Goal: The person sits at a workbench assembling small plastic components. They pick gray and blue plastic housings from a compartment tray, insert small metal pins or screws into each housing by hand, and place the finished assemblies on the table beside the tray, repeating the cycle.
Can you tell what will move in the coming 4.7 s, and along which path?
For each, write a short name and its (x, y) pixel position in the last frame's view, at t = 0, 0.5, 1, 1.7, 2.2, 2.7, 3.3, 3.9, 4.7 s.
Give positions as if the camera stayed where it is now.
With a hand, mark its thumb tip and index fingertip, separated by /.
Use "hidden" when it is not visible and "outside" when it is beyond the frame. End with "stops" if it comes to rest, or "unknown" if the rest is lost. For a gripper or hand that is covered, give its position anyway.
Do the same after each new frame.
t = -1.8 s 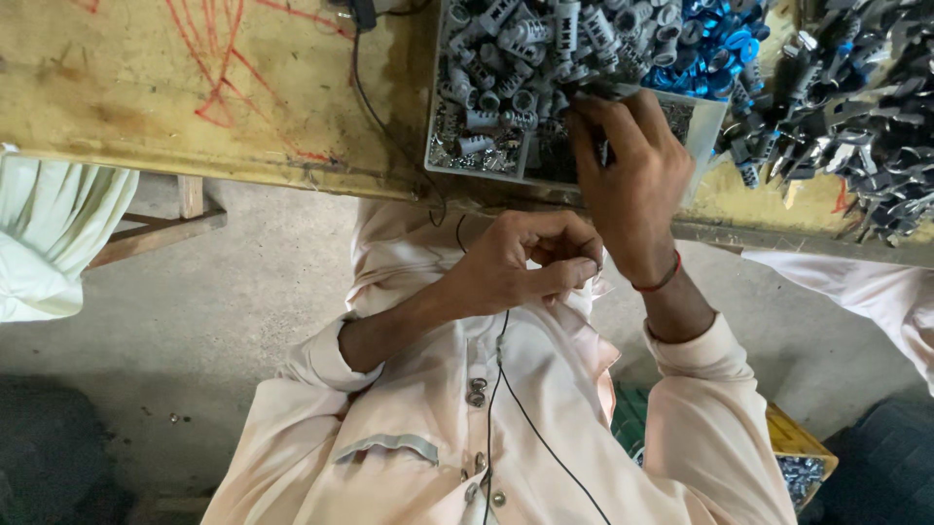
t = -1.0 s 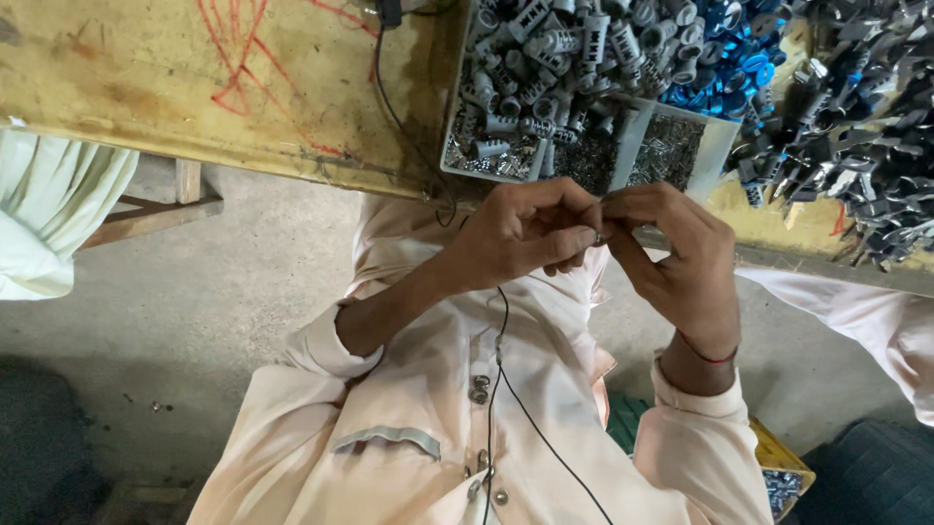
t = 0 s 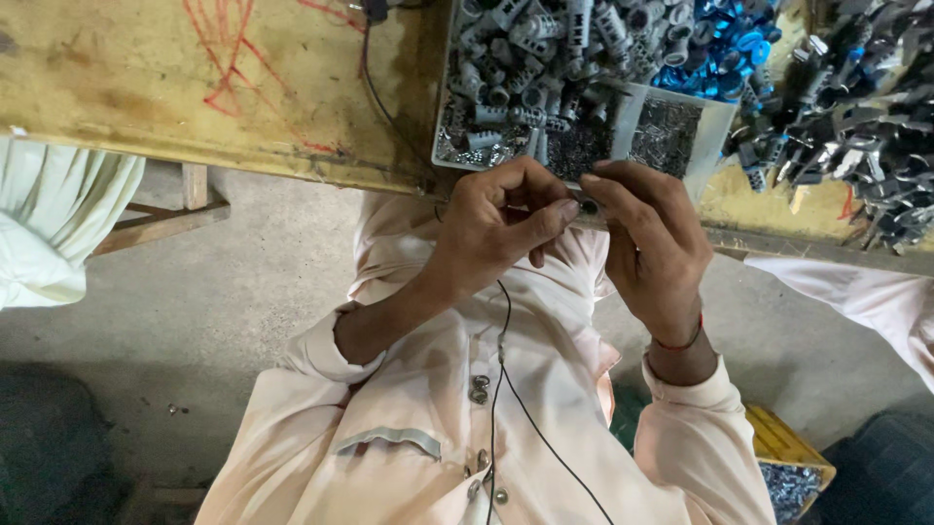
gray plastic lock housing: (587, 209) (582, 215) (581, 219) (583, 223) (586, 216) (599, 215) (584, 213) (569, 210) (664, 263)
blue plastic cap: hidden hidden hidden hidden (698, 142) (609, 216) (598, 252) (584, 217) (681, 268)
bunch of keys with lock cylinders: (791, 121) (791, 121) (791, 121) (791, 121) (791, 121) (791, 121) (791, 121) (787, 124) (812, 258)
left hand: (566, 210)/(561, 208) (570, 217)/(554, 219) (569, 219)/(555, 220) (571, 235)/(580, 215) (569, 236)/(582, 221) (574, 241)/(586, 232) (591, 259)/(616, 228) (562, 218)/(593, 198) (663, 281)/(705, 251)
right hand: (613, 199)/(596, 180) (609, 210)/(591, 199) (600, 213)/(595, 203) (697, 152)/(701, 133) (713, 138)/(705, 125) (624, 219)/(619, 201) (604, 250)/(607, 199) (725, 181)/(733, 145) (917, 262)/(900, 243)

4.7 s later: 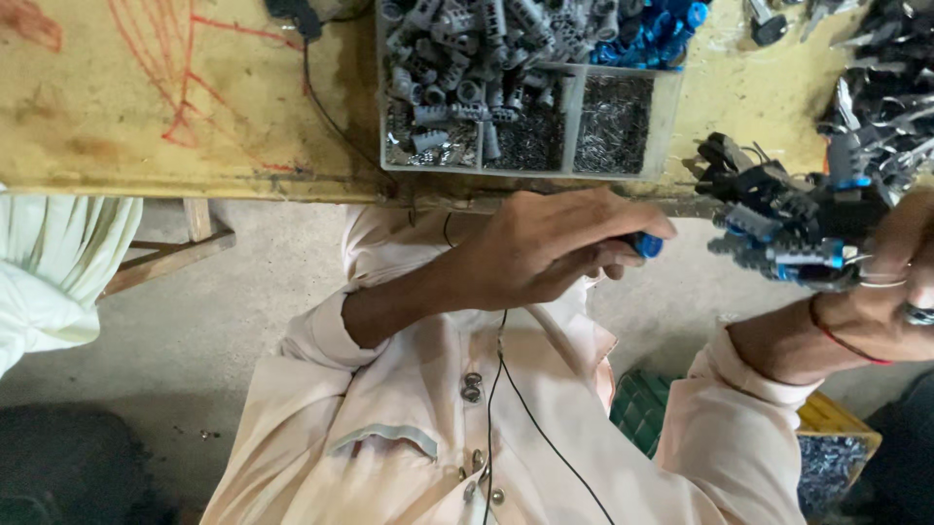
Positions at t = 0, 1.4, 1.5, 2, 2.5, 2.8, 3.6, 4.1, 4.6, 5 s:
bunch of keys with lock cylinders: (795, 219) (803, 112) (732, 86) (740, 94) stops
small metal shutter plate: hidden hidden hidden hidden hidden hidden (563, 147) (565, 165) (564, 169) (556, 162)
left hand: (633, 260)/(667, 225) (503, 171)/(501, 152) (468, 163)/(467, 149) (465, 157)/(473, 140) (463, 155)/(467, 157) (465, 148)/(471, 149) (547, 169)/(555, 145) (547, 169)/(556, 154) (550, 168)/(559, 150) (536, 165)/(544, 148)
right hand: (906, 211)/(887, 193) (867, 51)/(897, 8) (810, 52)/(823, 14) (554, 156)/(564, 136) (558, 150)/(567, 133) (563, 150)/(570, 127) (585, 149)/(584, 145) (578, 163)/(570, 161) (573, 167)/(569, 170) (569, 157)/(569, 153)

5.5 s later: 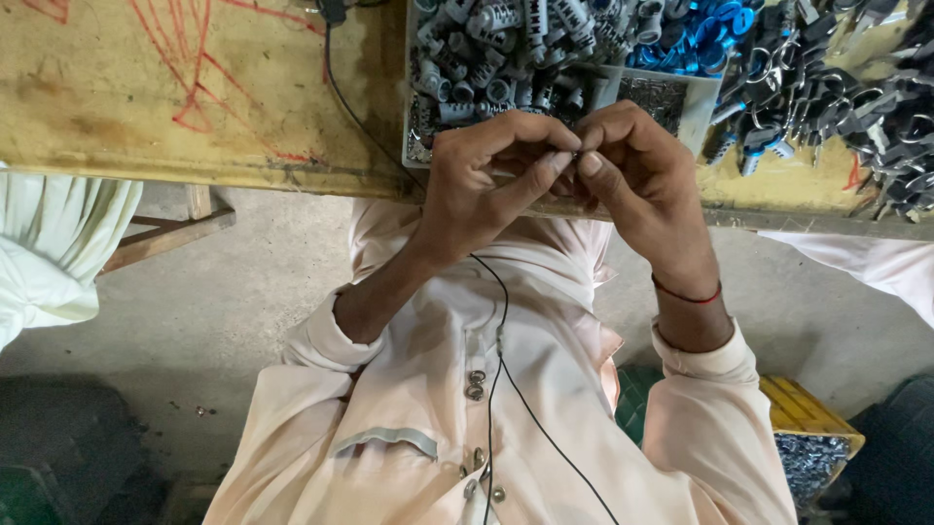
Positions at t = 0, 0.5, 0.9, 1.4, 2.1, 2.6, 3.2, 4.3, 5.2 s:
small metal shutter plate: (575, 155) (574, 152) (578, 160) (582, 189) (591, 200) (585, 197) (572, 220) (604, 173) (565, 249)
left hand: (557, 158)/(565, 141) (554, 156)/(565, 137) (563, 160)/(572, 142) (563, 188)/(577, 170) (572, 215)/(590, 189) (573, 210)/(576, 188) (566, 224)/(570, 212) (586, 179)/(598, 171) (557, 249)/(561, 245)
right hand: (587, 157)/(588, 158) (593, 156)/(594, 149) (586, 170)/(581, 164) (588, 190)/(595, 174) (588, 199)/(594, 186) (602, 192)/(617, 182) (595, 210)/(593, 181) (620, 175)/(628, 184) (590, 179)/(598, 168)

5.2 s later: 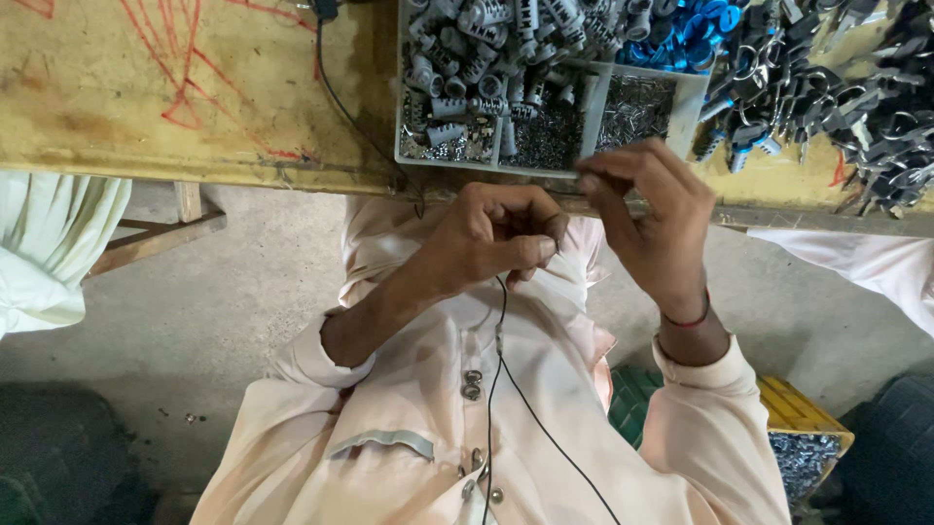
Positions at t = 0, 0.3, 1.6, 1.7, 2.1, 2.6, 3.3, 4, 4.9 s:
gray plastic lock housing: hidden hidden (566, 192) (561, 197) (574, 195) (567, 186) (583, 183) (573, 195) (589, 182)
blue plastic cap: hidden hidden hidden hidden hidden hidden (610, 174) (587, 189) (604, 181)
small metal shutter plate: (558, 246) (563, 236) (556, 195) hidden hidden hidden hidden hidden hidden
left hand: (550, 247)/(554, 243) (557, 237)/(561, 235) (547, 198)/(537, 197) (548, 201)/(534, 199) (561, 211)/(557, 186) (566, 202)/(571, 175) (560, 207)/(573, 195) (553, 227)/(566, 211) (594, 195)/(606, 166)
right hand: (582, 177)/(590, 166) (570, 106)/(582, 92) (583, 186)/(566, 170) (578, 196)/(565, 178) (569, 191)/(572, 156) outside (625, 178)/(621, 146) (603, 192)/(619, 187) (795, 117)/(805, 109)

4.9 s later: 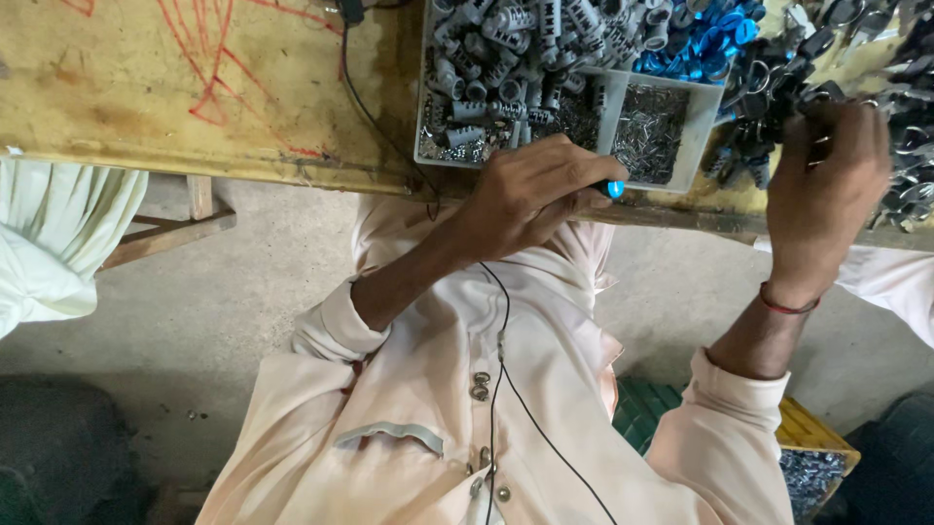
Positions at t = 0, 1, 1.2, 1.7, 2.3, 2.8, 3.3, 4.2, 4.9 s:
bunch of keys with lock cylinders: (773, 124) (721, 256) (695, 260) (813, 192) (788, 110) stops
gray plastic lock housing: (601, 188) (665, 211) (679, 216) hidden hidden hidden hidden hidden hidden
left hand: (605, 201)/(618, 173) (657, 247)/(699, 215) (639, 257)/(681, 226) (636, 215)/(653, 147) (489, 155)/(496, 148) (490, 148)/(496, 142) (518, 170)/(518, 153) (551, 167)/(558, 148) (566, 152)/(574, 131)
right hand: (805, 131)/(815, 123) (724, 237)/(761, 185) (690, 234)/(715, 193) (885, 192)/(916, 152) (574, 152)/(581, 138) (581, 144)/(590, 128) (576, 137)/(571, 119) (590, 141)/(596, 114) (591, 147)/(599, 124)

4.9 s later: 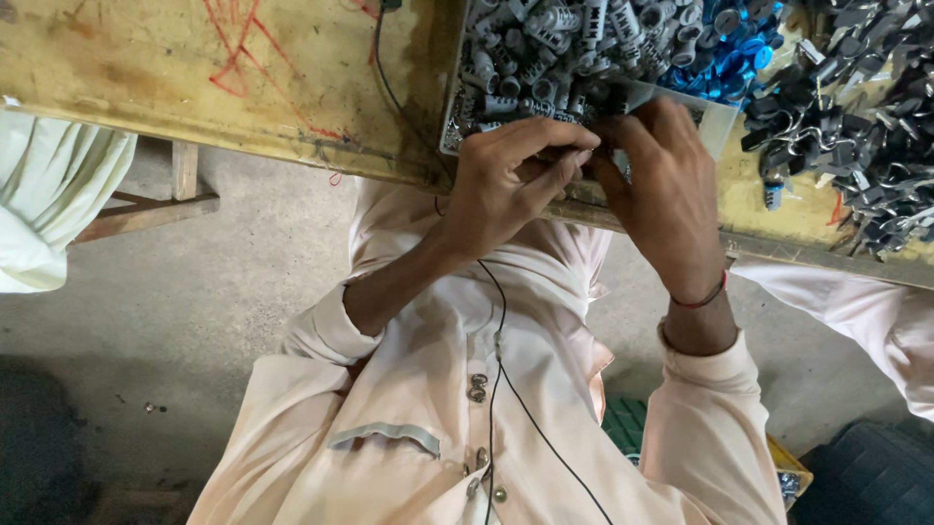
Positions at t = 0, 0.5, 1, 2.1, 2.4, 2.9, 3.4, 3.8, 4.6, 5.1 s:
small metal shutter plate: (593, 150) (594, 154) (606, 157) (602, 191) (601, 190) (600, 187) (603, 185) (602, 214) (584, 232) (598, 233)
left hand: (581, 158)/(590, 137) (580, 163)/(588, 142) (587, 164)/(597, 141) (591, 194)/(596, 176) (590, 194)/(596, 176) (591, 190)/(592, 178) (595, 194)/(598, 175) (594, 218)/(599, 205) (575, 234)/(580, 234) (584, 236)/(592, 229)
right hand: (600, 157)/(611, 135) (597, 157)/(611, 133) (616, 152)/(613, 149) (610, 189)/(629, 178) (647, 177)/(652, 171) (663, 164)/(672, 163) (656, 178)/(666, 175) (601, 229)/(615, 221) (673, 148)/(689, 137) (638, 179)/(652, 166)

